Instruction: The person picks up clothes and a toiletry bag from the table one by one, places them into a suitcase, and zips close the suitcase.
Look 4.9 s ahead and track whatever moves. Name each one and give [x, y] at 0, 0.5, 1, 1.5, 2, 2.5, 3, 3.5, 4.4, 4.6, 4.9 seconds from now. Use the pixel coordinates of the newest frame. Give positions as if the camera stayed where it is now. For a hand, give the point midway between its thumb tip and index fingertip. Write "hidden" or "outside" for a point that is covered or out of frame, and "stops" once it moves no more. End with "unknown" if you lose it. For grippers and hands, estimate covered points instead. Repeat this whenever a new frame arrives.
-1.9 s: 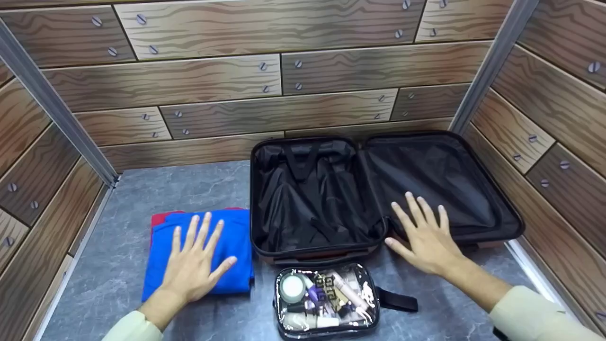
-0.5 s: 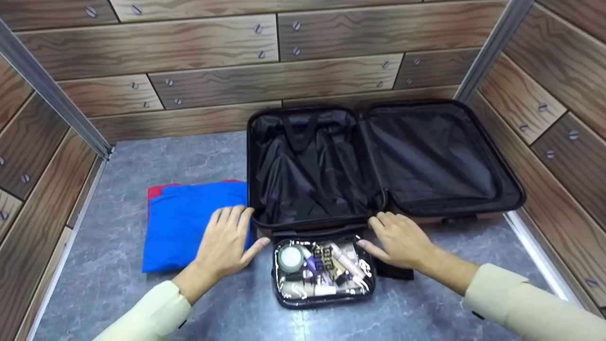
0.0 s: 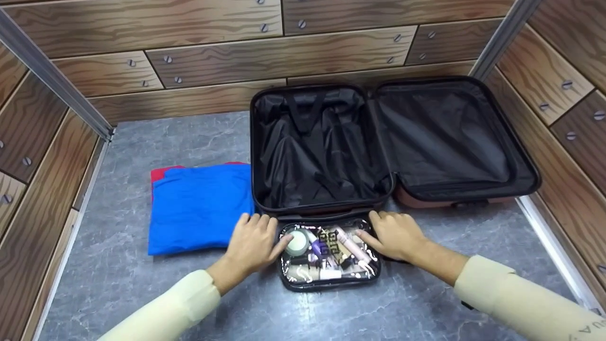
clear toiletry bag with black trim: [329, 254] [328, 255] [328, 255] [330, 254] [329, 255] [331, 250] [328, 226] [325, 195] [319, 151] [319, 139] [315, 124]
left hand: [290, 233] [295, 241] [294, 243] [293, 248] [290, 250] [286, 249] [280, 226] [279, 195] [277, 151] [278, 139] [275, 125]
right hand: [373, 229] [368, 238] [370, 238] [378, 239] [382, 243] [384, 238] [386, 215] [387, 187] [376, 144] [374, 133] [365, 118]

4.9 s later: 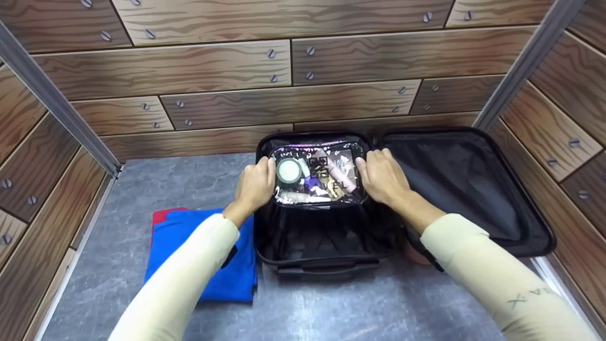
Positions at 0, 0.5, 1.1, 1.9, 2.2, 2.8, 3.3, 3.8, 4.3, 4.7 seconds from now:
clear toiletry bag with black trim: [319, 173] [315, 161] [316, 170] stops
folded royal blue shirt: [186, 242] [186, 242] [186, 242] [186, 242] [186, 242] [186, 242] [186, 242] [186, 242] [203, 246] [203, 246]
left hand: [279, 172] [283, 158] [289, 163] [302, 178] [281, 185] [225, 230] [196, 282] [191, 282] [192, 271] [193, 272]
right hand: [370, 169] [361, 154] [352, 166] [355, 179] [349, 184] [305, 225] [256, 271] [243, 286] [242, 268] [244, 264]

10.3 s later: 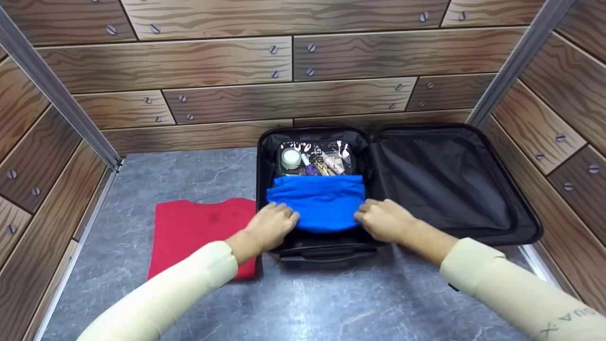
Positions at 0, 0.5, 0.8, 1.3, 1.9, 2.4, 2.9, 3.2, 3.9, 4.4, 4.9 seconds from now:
folded royal blue shirt: [317, 203] [318, 212] stops
folded red shirt: [201, 235] [201, 235] [201, 235] [201, 235] [201, 235] [201, 235] [201, 235] [201, 235] [197, 246] [189, 238] [173, 256]
left hand: [298, 225] [302, 238] [315, 218] [318, 222] [318, 222] [290, 215] [216, 232] [195, 261] [186, 267] [167, 242] [158, 217]
right hand: [370, 224] [371, 233] [340, 213] [337, 222] [337, 221] [331, 214] [262, 226] [241, 259] [246, 259] [241, 242] [247, 222]

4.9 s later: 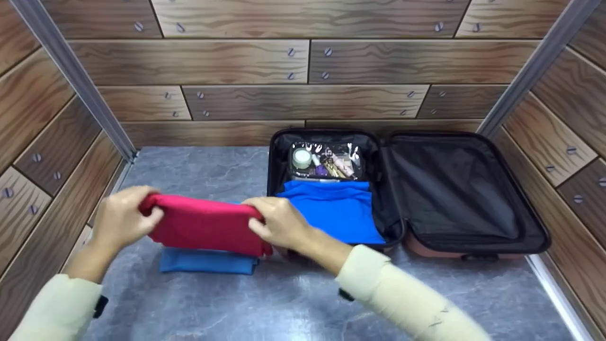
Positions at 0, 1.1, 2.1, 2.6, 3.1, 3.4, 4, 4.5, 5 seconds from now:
folded red shirt: [207, 225] [310, 202] [348, 197] [341, 184] [331, 143] [333, 155] [328, 173] [328, 200] [328, 208]
left hand: [174, 205] [268, 185] [311, 179] [306, 170] [300, 127] [302, 156] [302, 192] [299, 228] [304, 235]
right hand: [259, 215] [370, 181] [407, 180] [393, 166] [382, 128] [381, 158] [383, 189] [383, 224] [375, 228]

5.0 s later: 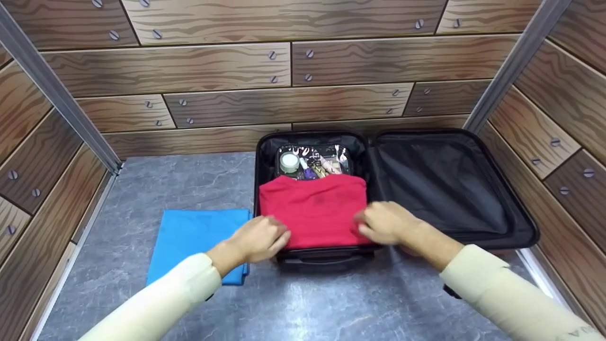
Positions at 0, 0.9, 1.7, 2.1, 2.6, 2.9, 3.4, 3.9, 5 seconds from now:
folded light blue garment: [198, 244] [198, 244] [198, 244] [198, 244] [198, 244] [198, 244] [185, 254] [192, 270] [176, 330]
left hand: [293, 241] [312, 220] [295, 218] [253, 222] [207, 254] [192, 270] [196, 265] [205, 282] [191, 255]
right hand: [365, 230] [337, 218] [327, 215] [285, 222] [239, 259] [234, 273] [244, 274] [245, 291] [256, 247]

